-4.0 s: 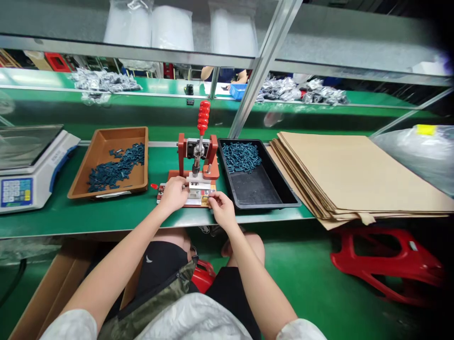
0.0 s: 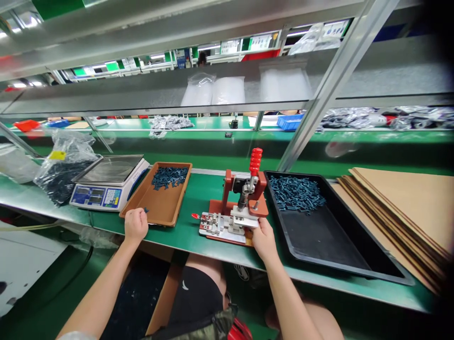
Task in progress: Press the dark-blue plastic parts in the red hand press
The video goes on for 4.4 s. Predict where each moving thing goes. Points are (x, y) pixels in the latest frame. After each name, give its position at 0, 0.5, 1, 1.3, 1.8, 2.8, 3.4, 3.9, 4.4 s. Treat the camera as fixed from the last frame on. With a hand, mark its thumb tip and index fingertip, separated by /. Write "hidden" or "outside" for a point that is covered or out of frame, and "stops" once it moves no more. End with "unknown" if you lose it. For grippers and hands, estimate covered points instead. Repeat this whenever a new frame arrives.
red ribbed hand press lever: (255, 161) (255, 161) (255, 161) (255, 161) (255, 161) (255, 161) (255, 161) (255, 161) (258, 205)
flat dark-blue plastic part: (145, 211) (144, 215) (179, 216) (218, 214) hidden hidden hidden hidden hidden
left hand: (143, 212)/(145, 213) (142, 217)/(144, 217) (173, 220)/(176, 217) (218, 218)/(220, 215) (232, 221)/(233, 222) (235, 230)/(234, 226) (201, 203)/(201, 195) (222, 196)/(217, 182) (273, 209)/(279, 199)
right hand: (249, 217)/(246, 213) (249, 218)/(246, 214) (249, 220)/(245, 215) (248, 223)/(246, 220) (250, 224)/(245, 218) (239, 227)/(236, 223) (242, 226)/(236, 220) (244, 225)/(240, 218) unknown

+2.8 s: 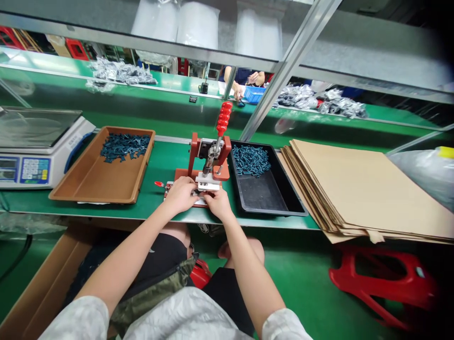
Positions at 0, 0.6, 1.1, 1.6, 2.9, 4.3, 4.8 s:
red ribbed hand press lever: (224, 118) (224, 118) (224, 118) (220, 167) (223, 116) stops
left hand: (198, 196)/(198, 192) (164, 172)/(164, 164) (186, 163)/(181, 148) (235, 170)/(242, 159) (180, 229)/(179, 215) (113, 250)/(110, 253) (128, 165)/(126, 166)

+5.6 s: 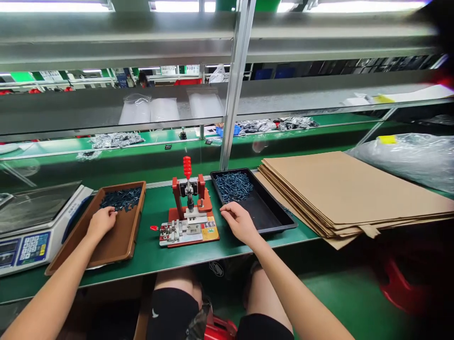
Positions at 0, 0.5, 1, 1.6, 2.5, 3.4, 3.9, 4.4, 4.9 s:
red ribbed hand press lever: (187, 166) (187, 166) (187, 166) (187, 166) (187, 166) (187, 166) (188, 165) (196, 197) (189, 160)
flat dark-blue plastic part: (114, 212) (173, 222) hidden hidden hidden hidden hidden hidden hidden
thin dark-blue plastic part: (221, 210) (203, 226) (210, 225) (210, 225) hidden hidden hidden hidden hidden
left hand: (117, 212)/(116, 211) (173, 224)/(177, 221) (190, 225)/(190, 227) (193, 234)/(190, 229) (191, 234)/(190, 229) (185, 219)/(181, 206) (190, 171)/(186, 155) (208, 201)/(208, 191) (192, 162)/(196, 154)
right hand: (223, 211)/(221, 212) (203, 230)/(202, 228) (209, 226)/(208, 227) (211, 228)/(210, 229) (195, 226)/(193, 223) (200, 227)/(196, 222) (200, 225)/(197, 221) (198, 224)/(194, 214) (203, 221)/(196, 218)

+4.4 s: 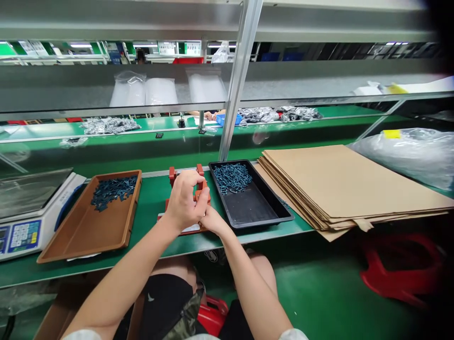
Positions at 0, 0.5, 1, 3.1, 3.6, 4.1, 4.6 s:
brown plastic tray: hidden hidden hidden (98, 216) (86, 234) (85, 238) (83, 243)
black plastic tray: hidden hidden hidden (247, 196) (262, 209) (262, 205) (262, 201)
red ribbed hand press lever: (193, 189) (187, 149) (185, 156) stops
small red-tipped toggle clamp: hidden hidden (167, 217) (149, 219) stops
left hand: (205, 193)/(206, 183) (190, 150)/(194, 142) (170, 211)/(170, 207) (96, 242)/(99, 248) (67, 272)/(71, 283) unknown
right hand: (194, 214)/(191, 204) (199, 212)/(193, 208) (196, 216)/(190, 206) (266, 219)/(266, 228) (291, 233)/(293, 237) unknown

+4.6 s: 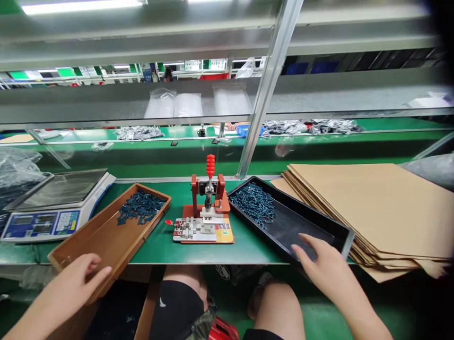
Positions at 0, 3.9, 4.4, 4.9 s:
black plastic tray: (287, 219) (288, 221) (273, 229) (273, 213)
right hand: (294, 242)/(297, 233) (244, 228)/(248, 225) (277, 286)/(274, 282) (328, 257)/(312, 255)

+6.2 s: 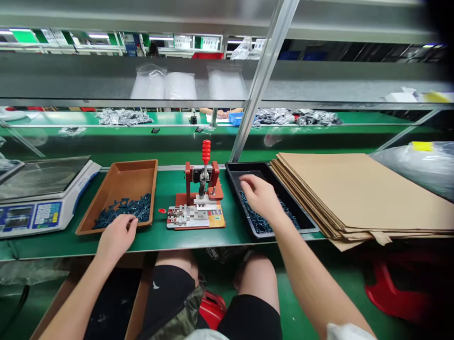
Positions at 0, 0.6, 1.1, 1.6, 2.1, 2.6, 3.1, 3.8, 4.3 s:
flat dark-blue plastic part: hidden hidden (150, 204) (192, 206) hidden hidden hidden hidden hidden
thin dark-blue plastic part: hidden hidden (267, 204) (220, 211) (221, 218) hidden hidden hidden hidden
left hand: (136, 218)/(136, 218) (136, 211)/(135, 211) (156, 208)/(154, 202) (192, 210)/(194, 210) (198, 211)/(198, 210) (199, 220)/(198, 213) (199, 219)/(199, 213) (177, 203)/(175, 194) (189, 188)/(185, 178)
right hand: (245, 183)/(240, 178) (268, 209)/(266, 210) (267, 207)/(265, 202) (222, 217)/(216, 213) (221, 219)/(219, 220) (210, 213)/(207, 211) (204, 213)/(199, 207) (205, 212)/(199, 208) (207, 210)/(203, 205)

